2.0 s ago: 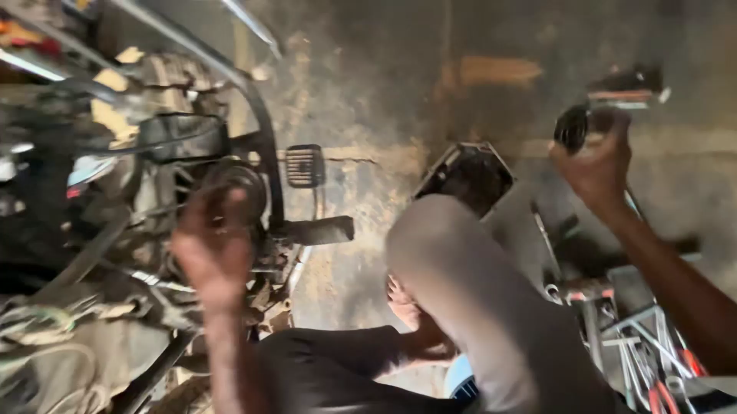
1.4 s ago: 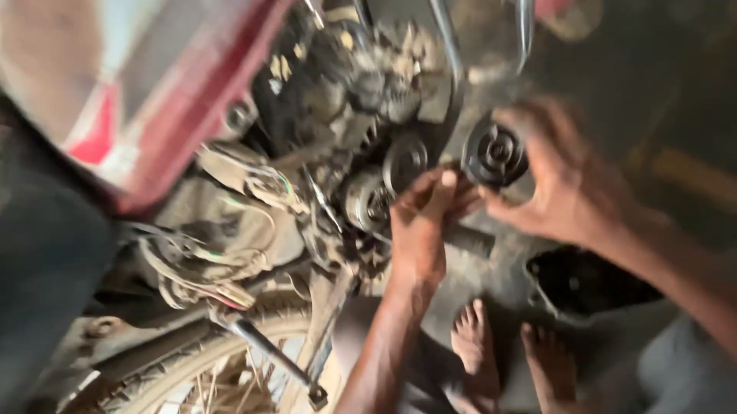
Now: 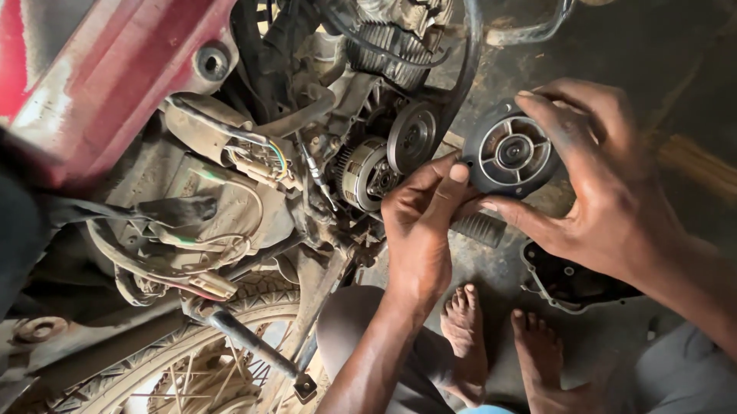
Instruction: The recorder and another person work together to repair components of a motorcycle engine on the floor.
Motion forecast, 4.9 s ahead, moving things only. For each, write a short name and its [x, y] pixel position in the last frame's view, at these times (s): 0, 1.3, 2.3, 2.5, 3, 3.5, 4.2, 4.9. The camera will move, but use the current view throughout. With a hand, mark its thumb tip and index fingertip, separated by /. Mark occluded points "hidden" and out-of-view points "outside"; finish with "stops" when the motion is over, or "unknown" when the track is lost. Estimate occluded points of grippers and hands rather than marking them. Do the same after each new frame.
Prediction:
round metal rotor cover with dark gasket: [514, 152] [517, 151] [486, 151] [485, 151] [488, 153] [489, 152] [489, 152] [474, 154]
left hand: [458, 172]/[470, 158] [465, 184]/[470, 146] [444, 168]/[448, 148] [442, 170]/[445, 147] [444, 170]/[446, 143] [444, 169]/[447, 145] [444, 167]/[447, 143] [436, 166]/[434, 142]
right hand: [492, 212]/[525, 101] [507, 214]/[523, 104] [531, 196]/[545, 96] [528, 192]/[534, 112] [529, 195]/[529, 107] [529, 192]/[531, 106] [527, 191]/[529, 108] [516, 147]/[512, 147]

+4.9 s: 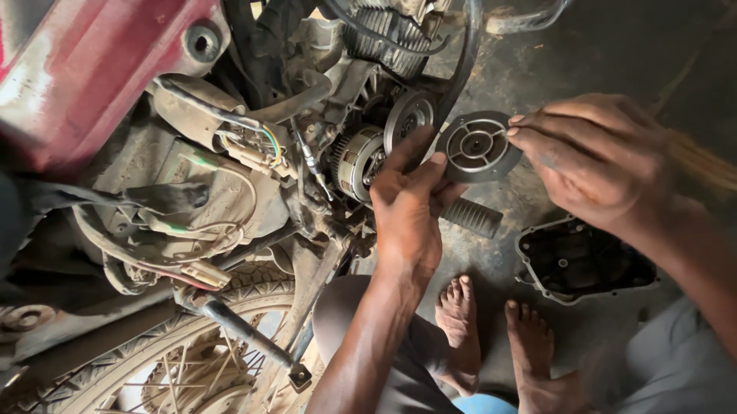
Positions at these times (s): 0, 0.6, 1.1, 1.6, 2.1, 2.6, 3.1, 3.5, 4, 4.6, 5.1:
round metal rotor cover with dark gasket: [477, 145] [414, 123] [414, 120] [404, 120] [407, 118] [409, 116] [408, 114] [406, 115] stops
left hand: [438, 157]/[436, 133] [384, 133]/[388, 112] [388, 125]/[381, 112] [389, 128]/[384, 121] [390, 126]/[386, 122] [391, 126]/[386, 122] [394, 126]/[387, 130] [392, 128]/[386, 127] [393, 126]/[388, 129] [384, 131]/[369, 114] [386, 145]/[369, 116]
right hand: [519, 137]/[516, 137] [446, 126]/[449, 114] [437, 118]/[437, 101] [429, 122]/[425, 97] [404, 147]/[415, 110] [401, 147]/[426, 94] [397, 153]/[424, 94] [395, 152]/[421, 94] [399, 153]/[416, 94] [392, 149]/[417, 93] [393, 145]/[414, 92]

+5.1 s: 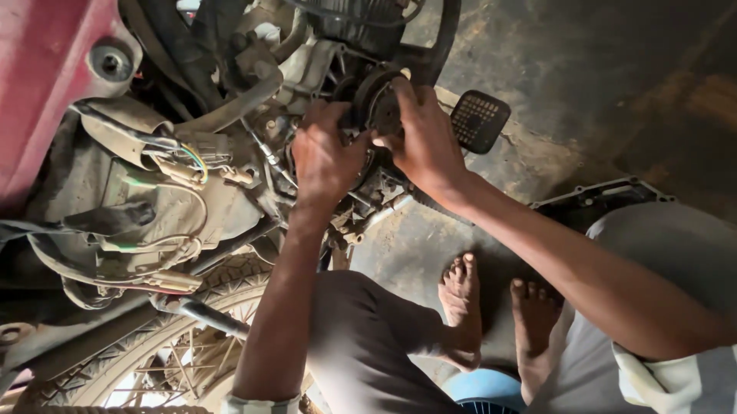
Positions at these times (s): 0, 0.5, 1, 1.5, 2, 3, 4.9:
round metal rotor cover with dark gasket: [386, 108] [385, 111] [386, 106] [381, 116] [381, 112] [415, 114] [415, 114]
left hand: [371, 138]/[349, 108] [371, 124]/[347, 109] [376, 112]/[348, 111] [371, 111]/[347, 103] [369, 124]/[348, 102] [507, 155]/[491, 99] unknown
right hand: [378, 139]/[395, 76] [378, 136]/[393, 85] [392, 141]/[395, 86] [381, 148]/[386, 95] [396, 148]/[397, 92] [630, 304]/[629, 302] outside

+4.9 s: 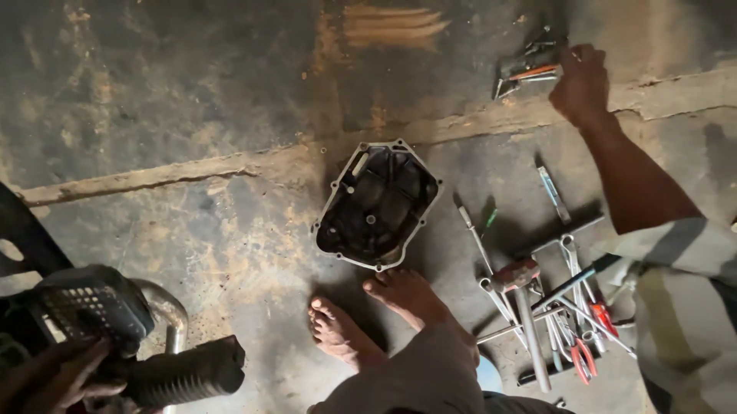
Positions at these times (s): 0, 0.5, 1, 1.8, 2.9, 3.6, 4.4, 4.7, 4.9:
right hand: [566, 82]/[559, 54] [563, 72]/[571, 63] [590, 51]/[599, 51] outside outside outside outside outside outside

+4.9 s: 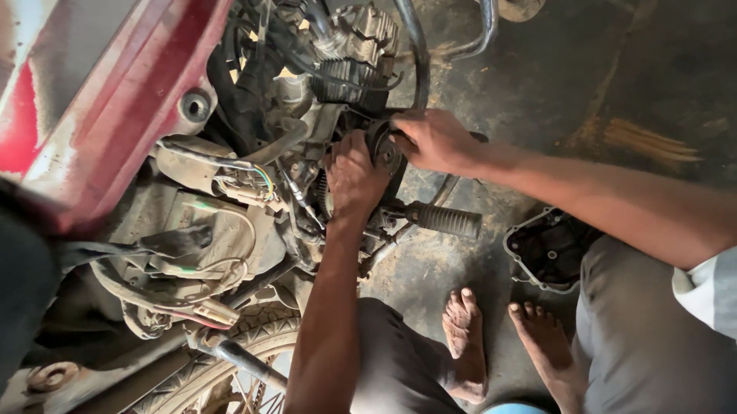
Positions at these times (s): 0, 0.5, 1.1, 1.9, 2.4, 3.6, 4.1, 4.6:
right hand: [397, 141]/[403, 137] [398, 135]/[395, 123] [397, 132]/[393, 121] [398, 135]/[398, 132] [396, 143]/[400, 127] [395, 131]/[400, 131] [400, 135]/[410, 130] [397, 136]/[401, 127]

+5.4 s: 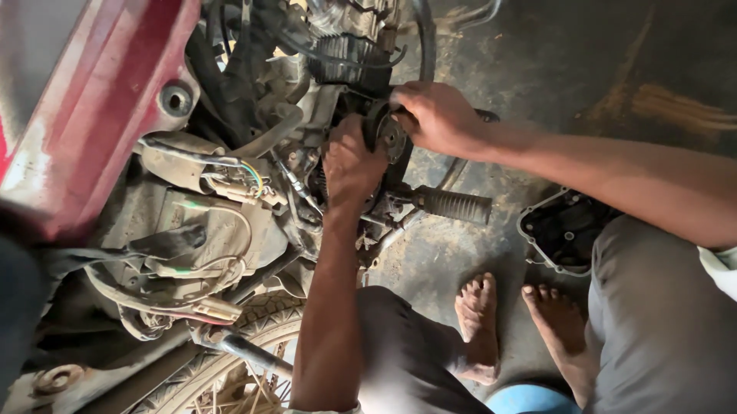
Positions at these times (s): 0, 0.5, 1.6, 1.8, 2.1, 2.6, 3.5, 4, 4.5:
right hand: [399, 117]/[399, 108] [397, 122]/[399, 117] [396, 113]/[397, 116] [400, 119]/[399, 112] [398, 126]/[396, 108] [390, 115]/[393, 113] [398, 117]/[397, 110] [395, 114]/[393, 109] [575, 57]/[576, 55]

